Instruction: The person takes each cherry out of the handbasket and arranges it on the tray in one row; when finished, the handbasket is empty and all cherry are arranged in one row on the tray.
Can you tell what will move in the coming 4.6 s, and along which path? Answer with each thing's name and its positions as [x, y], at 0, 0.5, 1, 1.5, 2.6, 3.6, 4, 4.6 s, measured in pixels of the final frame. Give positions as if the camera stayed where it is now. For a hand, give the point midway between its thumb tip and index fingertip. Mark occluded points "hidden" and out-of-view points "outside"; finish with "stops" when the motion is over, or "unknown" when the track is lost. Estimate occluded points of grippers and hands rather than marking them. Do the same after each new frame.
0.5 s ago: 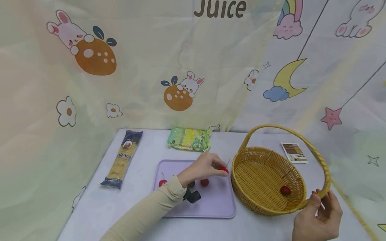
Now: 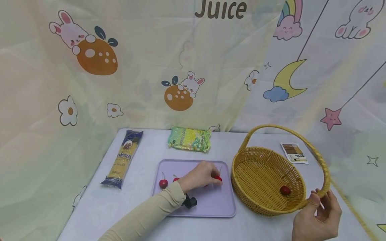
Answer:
red cherry: [285, 191] [285, 191] [285, 191] [285, 191] [285, 191] [287, 190] [288, 192] [283, 180]
left hand: [223, 183] [221, 185] [228, 178] [258, 177] [290, 176] [290, 191] [291, 192] [285, 182]

